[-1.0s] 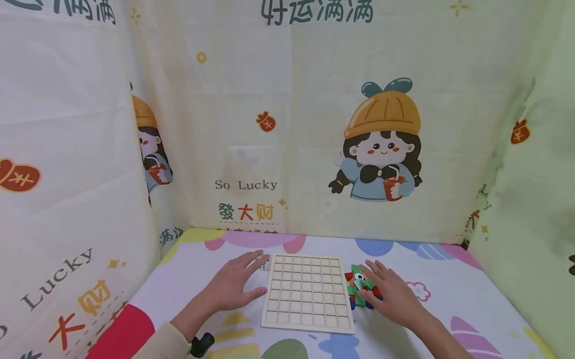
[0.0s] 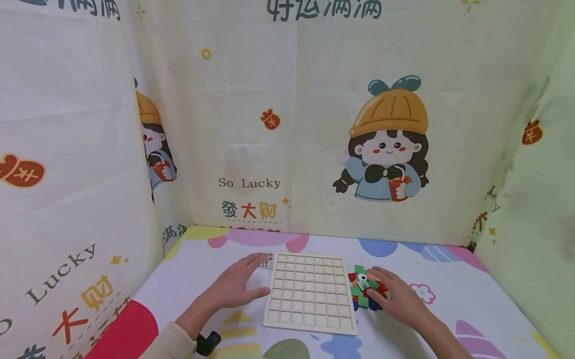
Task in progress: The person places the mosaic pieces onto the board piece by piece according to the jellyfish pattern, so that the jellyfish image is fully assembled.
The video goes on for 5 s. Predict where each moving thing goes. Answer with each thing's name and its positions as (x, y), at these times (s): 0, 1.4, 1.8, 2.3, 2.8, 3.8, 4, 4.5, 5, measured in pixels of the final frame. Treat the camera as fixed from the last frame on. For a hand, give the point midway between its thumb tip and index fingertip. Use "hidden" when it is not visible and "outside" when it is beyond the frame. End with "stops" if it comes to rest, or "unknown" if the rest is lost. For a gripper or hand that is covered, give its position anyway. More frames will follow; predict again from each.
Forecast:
left hand: (268, 275) (272, 286) (273, 286) (273, 289) (272, 294) stops
right hand: (368, 285) (370, 289) (368, 288) (368, 287) (359, 282) (352, 280) stops

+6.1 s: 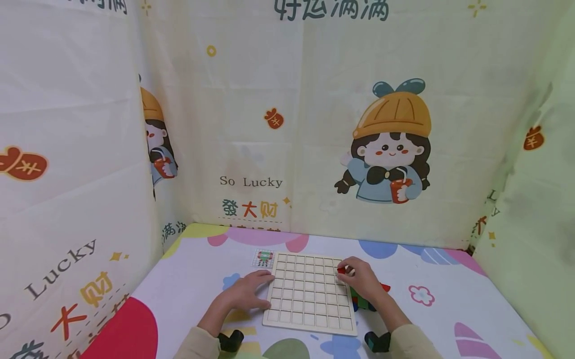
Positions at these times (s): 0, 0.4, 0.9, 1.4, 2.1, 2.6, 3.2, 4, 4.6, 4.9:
red quarter-circle mosaic piece: (341, 270) (336, 271) (331, 270) stops
right hand: (337, 276) (332, 275) (328, 274) (328, 272) (328, 273) (331, 273) (349, 278) (360, 291) stops

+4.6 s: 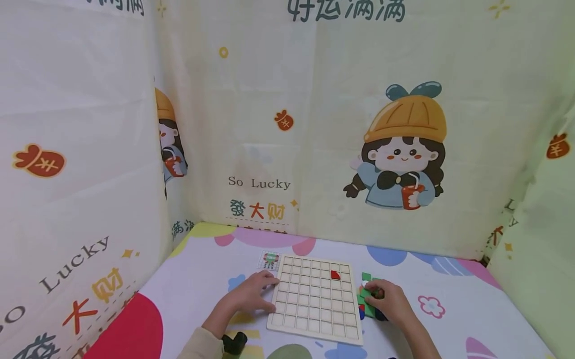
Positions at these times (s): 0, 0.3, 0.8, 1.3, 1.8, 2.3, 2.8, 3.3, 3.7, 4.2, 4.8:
green square mosaic piece: (364, 293) (363, 294) (358, 291) (348, 285) (340, 279) (330, 276) (328, 275) stops
right hand: (366, 299) (366, 299) (359, 296) (349, 289) (340, 283) (331, 280) (330, 279) (327, 278) (326, 278) (330, 279) (350, 282)

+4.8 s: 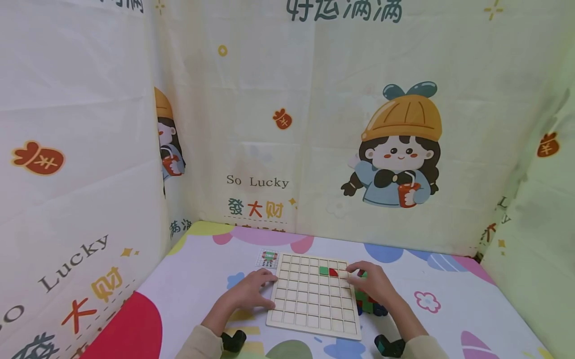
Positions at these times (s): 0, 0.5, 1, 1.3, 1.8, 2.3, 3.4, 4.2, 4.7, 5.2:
green square mosaic piece: (379, 290) (379, 290) (379, 290) (378, 290) (375, 290) (373, 288) (338, 273) (332, 272) (320, 270) (314, 269)
right hand: (348, 279) (366, 286) (380, 292) (378, 295) (379, 296) (376, 293) (340, 279) (334, 275) (321, 273) (314, 272)

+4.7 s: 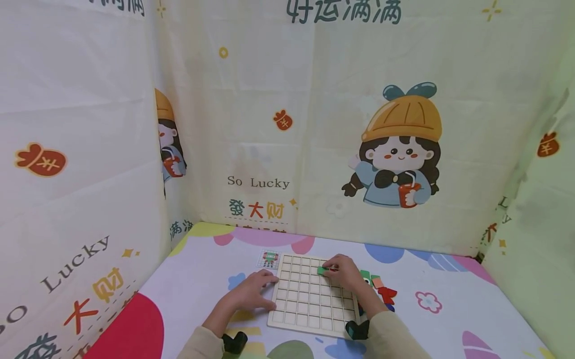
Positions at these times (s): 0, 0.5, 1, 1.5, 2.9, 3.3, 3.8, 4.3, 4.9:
green square mosaic piece: hidden hidden hidden hidden (363, 281) (360, 280) (341, 275) (330, 272) (317, 270)
right hand: (322, 274) (315, 273) (330, 272) (361, 276) (365, 286) (361, 284) (344, 280) (332, 277) (318, 275)

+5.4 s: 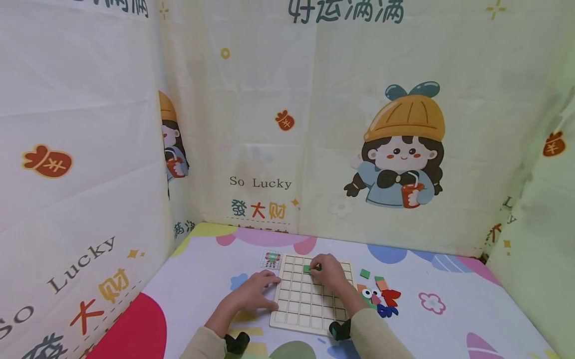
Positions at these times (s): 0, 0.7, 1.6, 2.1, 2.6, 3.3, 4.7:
red quarter-circle mosaic piece: (386, 294) (386, 294) (386, 294) (387, 294) (386, 294) (376, 289) (332, 275)
right hand: (310, 274) (324, 276) (383, 290) (391, 297) (389, 300) (379, 295) (333, 280)

